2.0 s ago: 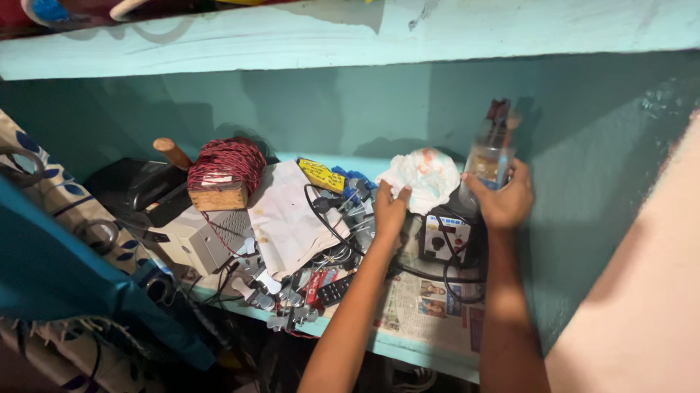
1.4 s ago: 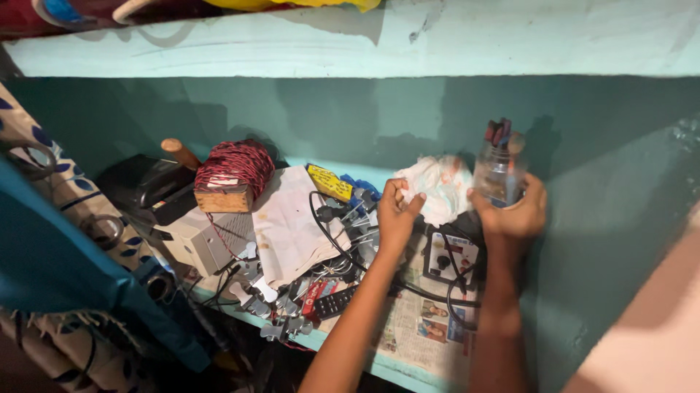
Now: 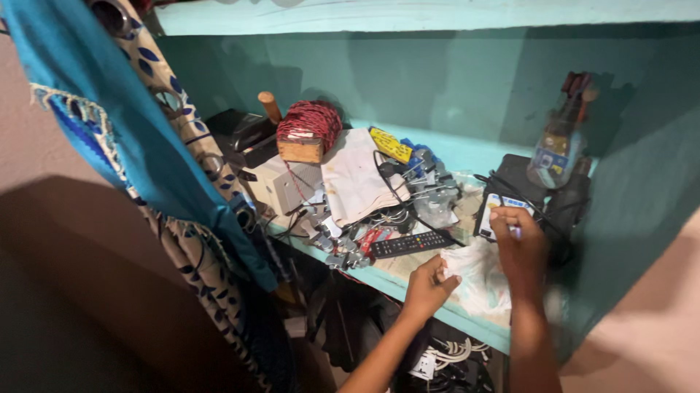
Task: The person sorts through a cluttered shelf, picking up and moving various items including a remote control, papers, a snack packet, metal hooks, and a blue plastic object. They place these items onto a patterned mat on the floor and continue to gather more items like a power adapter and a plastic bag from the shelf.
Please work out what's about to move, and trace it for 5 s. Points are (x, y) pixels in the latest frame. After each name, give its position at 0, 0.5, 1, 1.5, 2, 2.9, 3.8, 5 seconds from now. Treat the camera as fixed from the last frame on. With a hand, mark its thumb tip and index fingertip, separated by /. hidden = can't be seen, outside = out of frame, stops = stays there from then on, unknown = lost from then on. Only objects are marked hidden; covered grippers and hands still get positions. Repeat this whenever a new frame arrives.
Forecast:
crumpled white cloth: (479, 275) (488, 283) (393, 329) (330, 363) (299, 292) hidden hidden hidden
black power cable: (400, 199) (400, 199) (400, 199) (400, 199) (400, 199) (354, 158) (414, 132) (401, 116)
left hand: (461, 278)/(449, 273) (460, 290)/(430, 257) (378, 294)/(386, 288) (321, 347)/(319, 342) (293, 296)/(288, 280) (305, 231)/(302, 226) (333, 198)/(342, 180) (316, 191)/(327, 172)
right hand: (494, 215)/(495, 212) (451, 239)/(456, 234) (441, 246)/(441, 239) (407, 263)/(408, 258) (389, 241)/(388, 237) (345, 175)/(355, 144) (411, 139)/(419, 140) (389, 145)/(412, 125)

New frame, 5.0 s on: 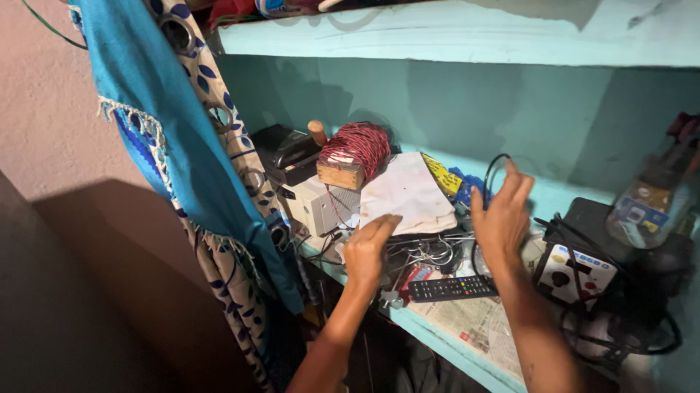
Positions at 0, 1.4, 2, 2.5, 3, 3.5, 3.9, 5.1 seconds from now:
folded white paper: (405, 196) (433, 194) (466, 191) (390, 240) (402, 251) (564, 233) (570, 236) (573, 210)
wooden spool of red wire: (352, 155) (355, 144) (346, 138) (356, 143) (366, 149) stops
yellow and purple rubber band packet: (442, 177) (442, 177) (442, 177) (442, 177) (442, 177) (441, 183) (448, 191) (409, 149)
black power cable: (501, 164) (459, 250) stops
left hand: (381, 235)/(397, 216) (366, 166)/(378, 150) (375, 172)/(380, 153) (310, 216)/(315, 204) (331, 228)/(323, 211) (413, 204)/(410, 196) (444, 200)/(424, 177) (408, 109)/(404, 96)
right hand: (473, 191)/(504, 170) (475, 218)/(469, 205) (521, 198)/(507, 200) (436, 250)/(425, 235) (451, 263)/(447, 241) (594, 253)/(596, 226) (602, 256)/(607, 232) (613, 233)/(611, 219)

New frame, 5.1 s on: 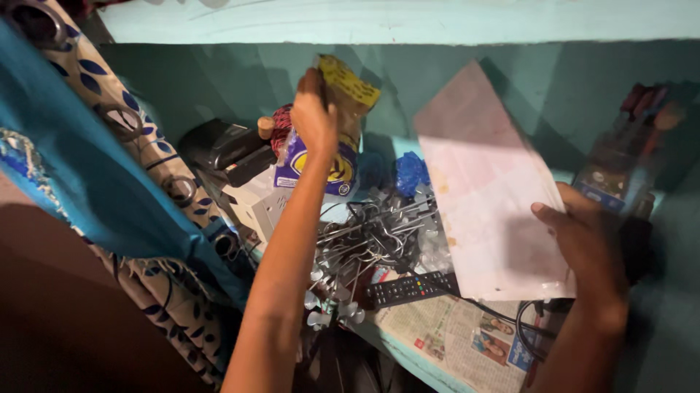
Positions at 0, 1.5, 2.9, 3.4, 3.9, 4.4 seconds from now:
folded white paper: (494, 191) (471, 223) stops
yellow and purple rubber band packet: (328, 136) (246, 379) hidden outside outside outside
left hand: (326, 90)/(318, 75) (332, 225)/(318, 218) (209, 310)/(207, 306) (248, 279)/(243, 291) (314, 315)/(320, 301) (278, 372)/(250, 277)
right hand: (535, 208)/(534, 193) (389, 237)/(374, 230) (299, 362)/(301, 313) (302, 358)/(308, 345) (319, 343)/(318, 331) (371, 237)/(353, 245)

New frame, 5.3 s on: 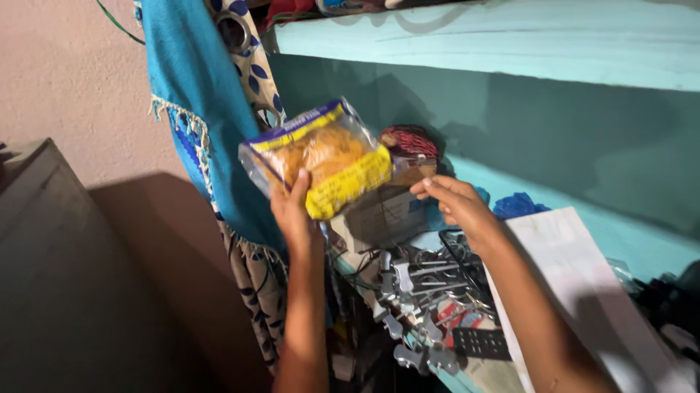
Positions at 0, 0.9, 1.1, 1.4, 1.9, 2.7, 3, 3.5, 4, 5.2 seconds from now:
yellow and purple rubber band packet: (319, 158) (338, 134) (346, 130) stops
black power cable: (459, 262) (459, 262) (459, 262) (459, 262) (459, 253) (515, 175) (537, 167) (598, 161) (635, 130) (570, 174)
blue heart-shaped plastic frame: (477, 199) (456, 200) (453, 201) (454, 199) (466, 199) stops
bunch of metal clip hangers: (432, 289) (432, 289) (432, 289) (432, 289) (432, 289) (432, 289) (468, 276) (462, 271) (444, 242) (429, 224)
left hand: (303, 170)/(295, 155) (310, 147)/(318, 154) (328, 157)/(318, 166) (424, 186)/(425, 179) (458, 266)/(461, 244) (525, 224)/(517, 181) (471, 313)/(466, 247) (457, 302)/(461, 247) (431, 257)/(423, 194) (438, 219)/(414, 168)
right hand: (428, 183)/(416, 192) (470, 172)/(459, 177) (465, 189)/(459, 191) (477, 218)/(482, 218) (518, 218)/(527, 235) (532, 222)/(535, 231) (554, 211)/(551, 213) (616, 192)/(607, 188) (642, 189)/(641, 186) (465, 229)/(433, 255)

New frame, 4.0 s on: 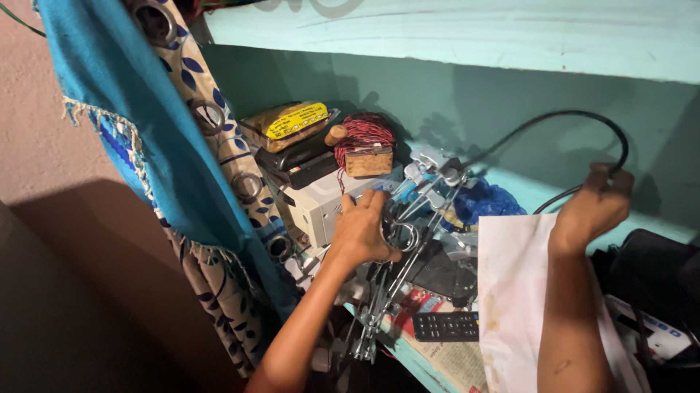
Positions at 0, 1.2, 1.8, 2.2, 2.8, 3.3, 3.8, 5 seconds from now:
black power cable: (585, 114) (503, 171) stops
bunch of metal clip hangers: (399, 246) (382, 227) (408, 215) (424, 228) (438, 237) (447, 252) (451, 249) (511, 295)
left hand: (394, 259)/(383, 193) (393, 221)/(367, 167) (430, 220)/(394, 157) (436, 249)/(404, 180) (448, 273)/(437, 212) (451, 289)/(446, 222) (449, 257)/(449, 203) (522, 308)/(499, 218)
right hand: (598, 173)/(596, 170) (429, 226)/(400, 255) (443, 226)/(421, 212) (469, 194)/(448, 176) (478, 203)/(462, 177) (459, 208)/(448, 190) (469, 201)/(469, 194) (508, 274)/(511, 252)

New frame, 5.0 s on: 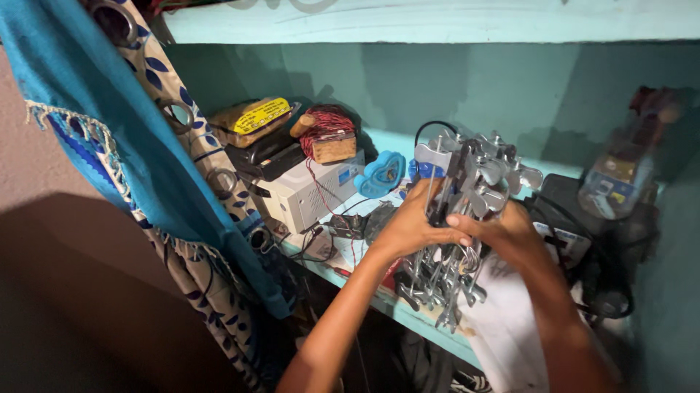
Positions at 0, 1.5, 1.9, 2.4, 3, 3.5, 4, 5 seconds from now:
bunch of metal clip hangers: (457, 224) (461, 202) (373, 215) (322, 233) (258, 224) (261, 228) (264, 227) (267, 230)
flat dark grey pouch: (378, 222) (378, 222) (376, 223) (374, 224) (372, 225) (364, 227) (374, 220) (389, 215)
left hand: (469, 245)/(447, 177) (429, 270)/(421, 186) (369, 278)/(363, 235) (323, 287)/(315, 249) (288, 260)/(246, 227) (290, 264)/(248, 234) (291, 264)/(253, 230) (294, 265)/(256, 231)
right hand: (457, 219)/(459, 204) (480, 187)/(431, 147) (392, 189)/(346, 170) (340, 196)/(335, 200) (380, 248)/(392, 204) (376, 258)/(379, 211) (382, 244)/(389, 213) (373, 214)/(361, 212)

